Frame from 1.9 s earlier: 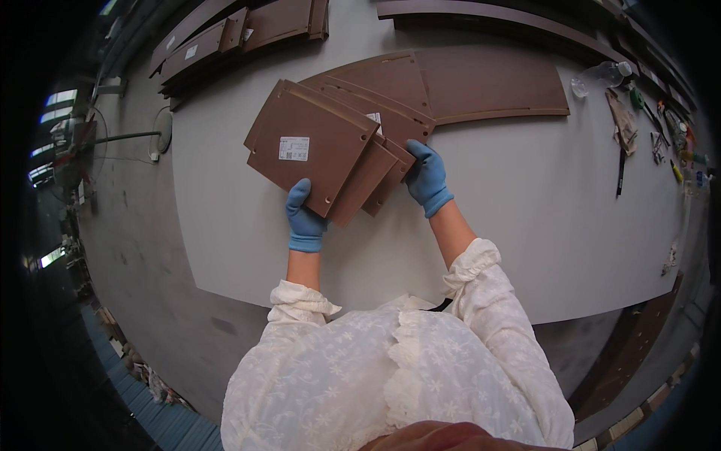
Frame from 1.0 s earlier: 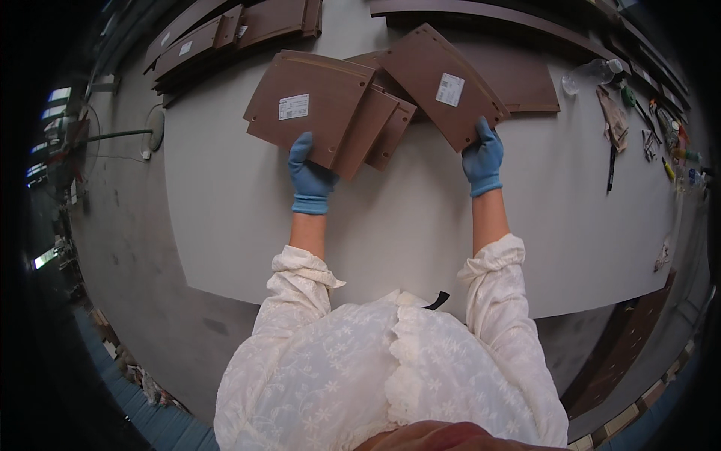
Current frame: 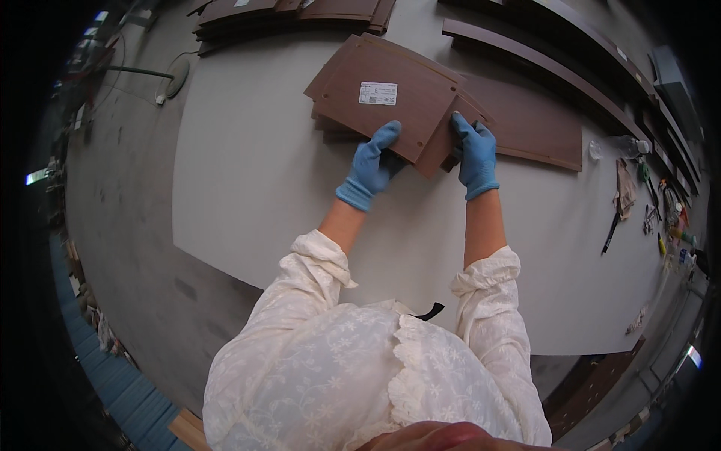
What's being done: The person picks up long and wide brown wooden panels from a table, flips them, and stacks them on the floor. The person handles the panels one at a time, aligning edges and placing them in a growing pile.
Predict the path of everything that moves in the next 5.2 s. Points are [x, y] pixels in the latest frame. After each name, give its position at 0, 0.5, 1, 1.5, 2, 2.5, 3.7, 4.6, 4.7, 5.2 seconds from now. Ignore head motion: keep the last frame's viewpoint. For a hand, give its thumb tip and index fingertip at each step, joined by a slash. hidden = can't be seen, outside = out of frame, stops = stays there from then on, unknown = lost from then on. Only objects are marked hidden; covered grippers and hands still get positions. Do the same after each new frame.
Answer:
square brown panel with white label: [389, 98] [362, 111] [437, 292] [498, 391] [528, 436] [562, 438] [597, 424] [572, 340] [565, 329] [552, 320]
plain brown rectangular panel: [439, 141] [426, 112] [393, 111] [393, 111] [393, 111] [393, 111] [393, 111] [393, 111] [393, 111] [370, 106]
left hand: [391, 126]/[398, 118] [340, 125]/[347, 123] [394, 277]/[389, 248] [464, 370]/[465, 349] [511, 422]/[538, 419] [559, 404]/[560, 392] [586, 419]/[588, 410] [472, 225]/[459, 210] [415, 186]/[403, 177] [356, 138]/[361, 129]
right hand: [456, 112]/[455, 121] [458, 110]/[457, 119] [337, 320]/[353, 253] [532, 371]/[525, 344] [529, 409]/[523, 401] [558, 429]/[555, 420] [592, 414]/[591, 405] [583, 317]/[571, 312] [576, 305]/[564, 303] [563, 300]/[556, 302]

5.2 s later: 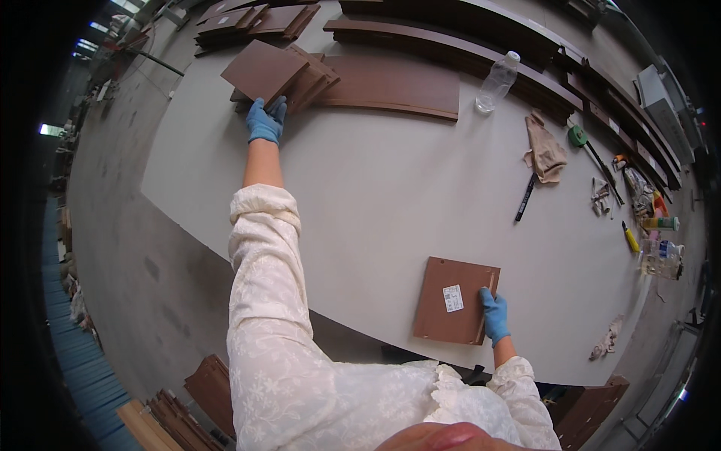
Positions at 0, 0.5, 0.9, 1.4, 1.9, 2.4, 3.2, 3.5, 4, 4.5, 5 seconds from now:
square brown panel with white label: [455, 301] [460, 302] [491, 339] [459, 272] [448, 187] [448, 187] [448, 187] [448, 187] [451, 269] [471, 346] [507, 444]
narrow brown panel with white label: hidden hidden hidden hidden [319, 69] [309, 64] [413, 130] [376, 210] [404, 265] [492, 319] outside
plain brown rectangular panel: [264, 72] [321, 128] [496, 286] [288, 121] [256, 68] [261, 69] stops
left hand: [257, 97]/[267, 95] [290, 203]/[305, 196] [409, 309]/[423, 304] [272, 186]/[284, 177] [247, 109]/[261, 110] [263, 93]/[269, 89] [278, 115]/[286, 109] [359, 196]/[373, 182] [377, 246]/[390, 230] [478, 293]/[488, 281] [545, 445]/[554, 438]
right hand: [483, 288]/[478, 295] [492, 284]/[483, 285] [518, 290]/[501, 287] [489, 254]/[485, 259] [360, 92]/[365, 91] [331, 81]/[330, 90] [432, 190]/[449, 179] [384, 276]/[407, 252] [452, 288]/[491, 275] [464, 356]/[465, 353] [503, 445]/[500, 443]

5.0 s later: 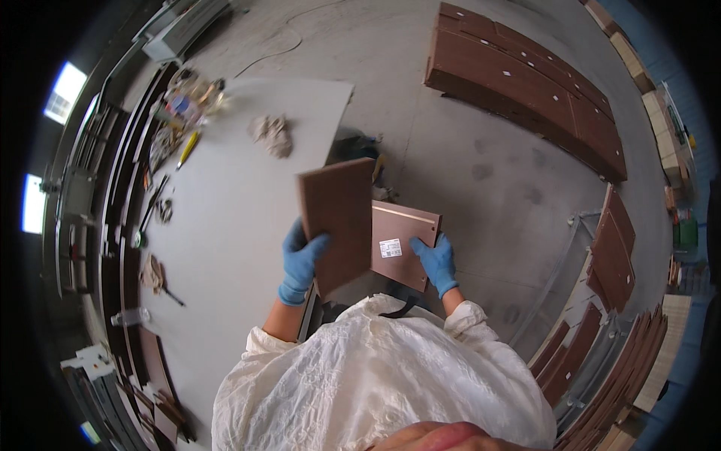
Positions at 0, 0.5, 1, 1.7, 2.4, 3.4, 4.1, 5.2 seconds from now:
square brown panel with white label: [400, 244] [486, 108] [480, 37] outside [444, 1] [430, 28] stops
narrow brown panel with white label: [339, 223] [450, 79] [451, 19] outside outside [438, 21] stops
left hand: [327, 235]/[328, 212] [445, 98]/[464, 89] [444, 28]/[460, 24] outside outside [433, 15]/[434, 17] stops
right hand: [414, 240]/[421, 237] [501, 122]/[493, 126] [485, 48]/[480, 51] outside [451, 4]/[453, 11] [434, 26]/[436, 32] stops

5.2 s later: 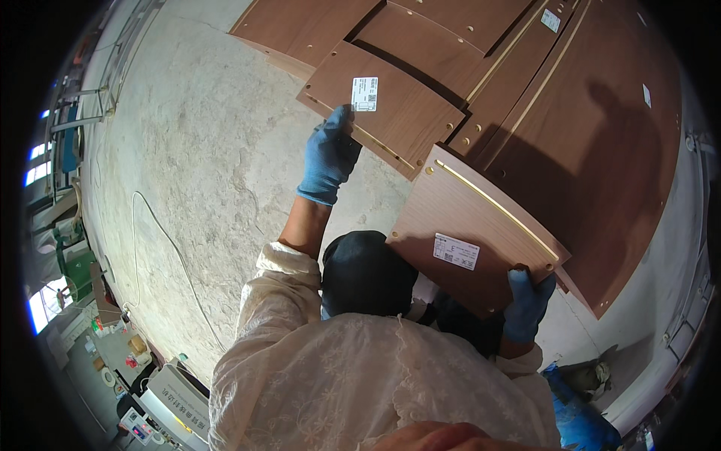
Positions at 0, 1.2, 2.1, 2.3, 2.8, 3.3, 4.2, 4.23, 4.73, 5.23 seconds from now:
square brown panel with white label: [475, 231] [517, 202] [555, 203] stops
narrow brown panel with white label: [380, 107] [286, 41] [299, 41] [299, 41] [299, 41] [299, 41] [372, 96] [375, 97] [381, 100] [386, 98]
left hand: [343, 116]/[353, 108] [243, 57]/[248, 48] [455, 70]/[450, 51] [511, 96]/[492, 64] [502, 91]/[498, 65] [331, 56]/[335, 61] [351, 115]/[361, 121] [354, 116]/[365, 122] [366, 121]/[376, 125] [368, 119]/[378, 123]
right hand: [516, 270]/[528, 253] [564, 236]/[569, 220] [589, 239]/[590, 229] [585, 240]/[589, 228] [581, 239]/[581, 227] [579, 241]/[581, 228] [586, 240]/[588, 229] stops

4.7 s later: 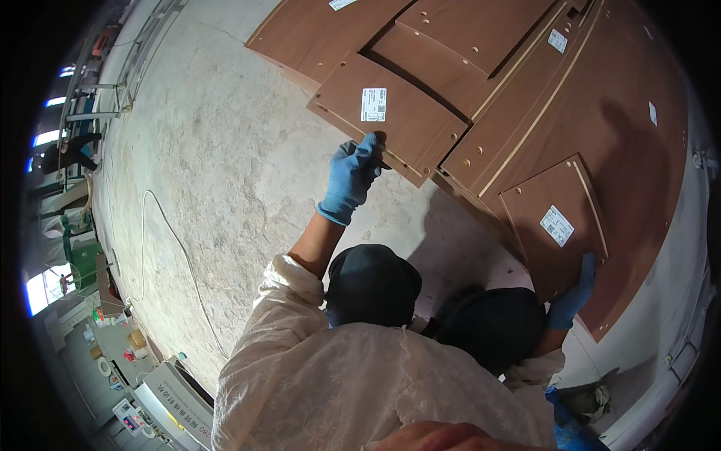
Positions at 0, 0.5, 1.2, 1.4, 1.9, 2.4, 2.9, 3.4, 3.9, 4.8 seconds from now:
square brown panel with white label: [554, 224] [554, 226] [554, 226] [554, 227] [554, 226] [555, 226] [583, 205] [412, 100] [406, 94] [405, 90]
narrow brown panel with white label: [386, 116] [391, 114] [395, 111] [396, 110] [401, 103] [401, 104] [318, 63] [295, 45] [289, 60] [289, 60]
left hand: [371, 136]/[381, 140] [373, 134]/[384, 138] [377, 129]/[388, 133] [377, 130]/[389, 131] [381, 120]/[393, 122] [381, 123]/[392, 122] [300, 87]/[307, 76] [288, 73]/[286, 61] [280, 87]/[277, 80] [387, 129]/[377, 122]
right hand: [589, 258]/[590, 246] [589, 258]/[591, 247] [589, 259]/[590, 247] [589, 259]/[592, 248] [589, 260]/[591, 248] [588, 261]/[591, 249] [619, 234]/[618, 221] [453, 94]/[457, 91] [447, 117]/[471, 100] [404, 139]/[409, 110]

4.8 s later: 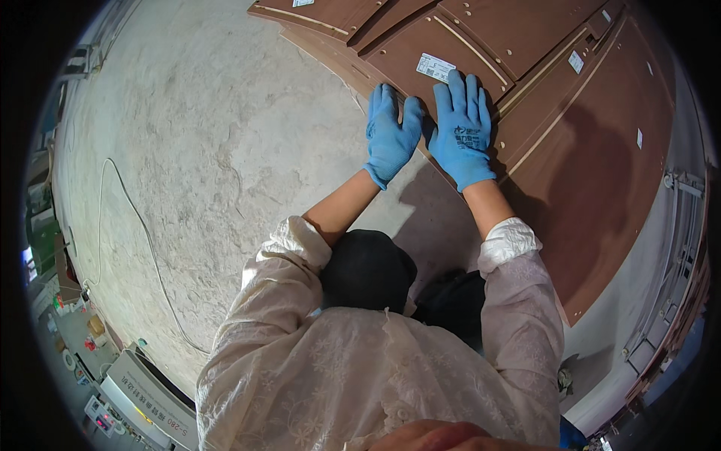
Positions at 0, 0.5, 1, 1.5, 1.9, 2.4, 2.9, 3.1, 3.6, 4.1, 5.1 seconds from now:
left hand: [414, 102]/[401, 94] [418, 102]/[400, 93] [413, 93]/[398, 86] [414, 93]/[401, 89] [414, 92]/[401, 89] [411, 91]/[401, 86] [392, 90]/[384, 84] [364, 94]/[357, 90] [356, 91]/[352, 86] [369, 75]/[354, 67] [318, 14]/[319, 25]

